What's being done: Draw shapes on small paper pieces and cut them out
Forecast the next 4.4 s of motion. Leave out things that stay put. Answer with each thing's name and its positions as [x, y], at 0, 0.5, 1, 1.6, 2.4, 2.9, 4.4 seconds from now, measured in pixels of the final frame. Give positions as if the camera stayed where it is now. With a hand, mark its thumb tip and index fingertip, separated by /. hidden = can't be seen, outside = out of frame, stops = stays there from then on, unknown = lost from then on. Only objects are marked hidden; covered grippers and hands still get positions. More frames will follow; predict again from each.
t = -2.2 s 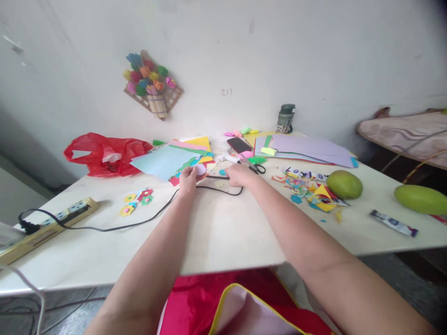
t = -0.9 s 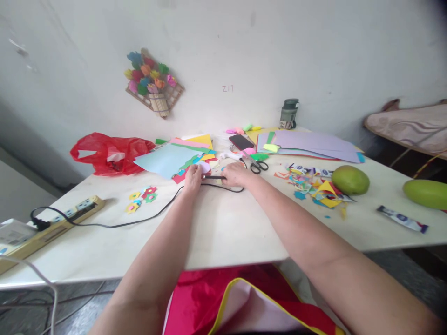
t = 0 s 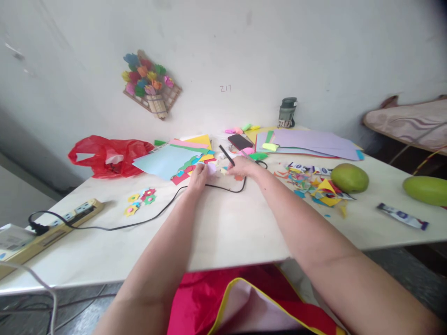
black pen: [227, 155] [237, 148] [231, 151] [218, 160] [225, 155] stops
small pale yellow paper piece: [221, 165] [221, 165] [224, 162] [218, 169] [214, 171] stops
left hand: [209, 165]/[207, 170] [209, 162]/[209, 166] [205, 161]/[205, 167] [214, 165]/[215, 170] [218, 171]/[214, 171] stops
right hand: [226, 174]/[228, 173] [231, 164]/[232, 163] [228, 169]/[230, 168] [219, 175]/[221, 172] stops

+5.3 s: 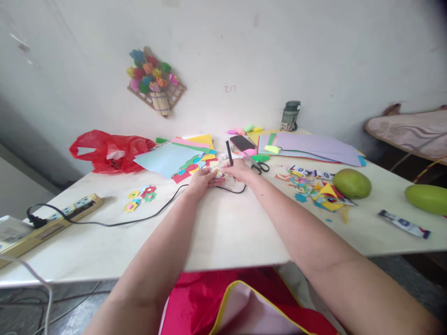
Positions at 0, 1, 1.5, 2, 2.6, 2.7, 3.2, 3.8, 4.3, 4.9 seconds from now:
black pen: [230, 154] [230, 153] [234, 151] [231, 158] [223, 172] [223, 169] [229, 168] [237, 161] [233, 166] [231, 168]
small pale yellow paper piece: [217, 172] [217, 170] [214, 166] [207, 170] [206, 171] [206, 171] [206, 172] [217, 170] stops
left hand: [220, 170]/[219, 172] [220, 172]/[216, 174] [215, 166]/[211, 170] [209, 168]/[206, 173] [204, 170]/[202, 170] [204, 170]/[202, 169] [204, 170]/[201, 171] [221, 169]/[215, 172] [222, 171]/[216, 173] [220, 173]/[214, 175]
right hand: [220, 170]/[224, 172] [221, 170]/[225, 171] [221, 160]/[223, 166] [228, 148]/[217, 166] [212, 171]/[211, 170] [215, 167]/[217, 170] [213, 174]/[216, 179] [222, 157]/[222, 162] [221, 168]/[219, 163] [219, 169]/[220, 164]

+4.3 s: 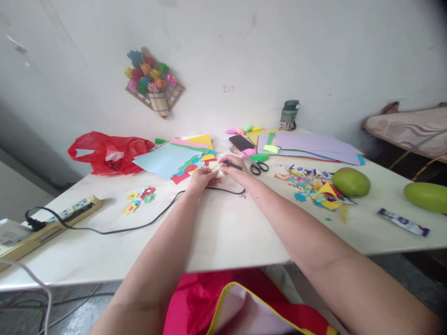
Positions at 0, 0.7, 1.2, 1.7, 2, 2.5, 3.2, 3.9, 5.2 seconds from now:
black pen: [233, 166] [230, 168] [233, 166] [226, 173] [223, 176] [237, 160] [228, 171] [236, 160] [233, 159]
left hand: [221, 171]/[215, 174] [219, 173]/[214, 175] [221, 173]/[215, 174] [212, 177]/[208, 174] [217, 180]/[211, 172] [219, 180]/[210, 172] [224, 185]/[226, 184] [225, 185]/[225, 187] [229, 188]/[224, 183]

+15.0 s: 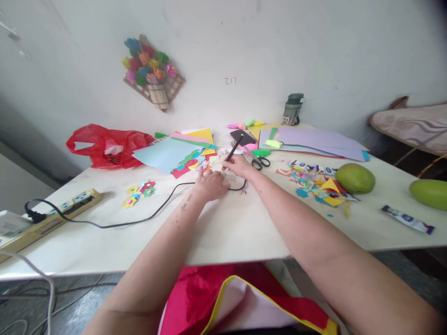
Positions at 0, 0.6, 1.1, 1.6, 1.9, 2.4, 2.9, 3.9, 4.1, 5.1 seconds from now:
left hand: [229, 184]/[225, 178] [217, 181]/[224, 179] [215, 179]/[221, 173] [216, 181]/[220, 175] [215, 184]/[221, 176] [214, 186]/[220, 177] [216, 186]/[225, 177] [217, 185]/[226, 179] [217, 184]/[226, 179] [212, 183]/[221, 173]
right hand: [222, 163]/[222, 165] [222, 164]/[222, 165] [218, 165]/[220, 165] [219, 172]/[222, 173] [219, 172]/[220, 172] [219, 171]/[220, 172] [222, 163]/[225, 165] [222, 166]/[223, 167] [222, 166]/[223, 167] [220, 170]/[223, 171]

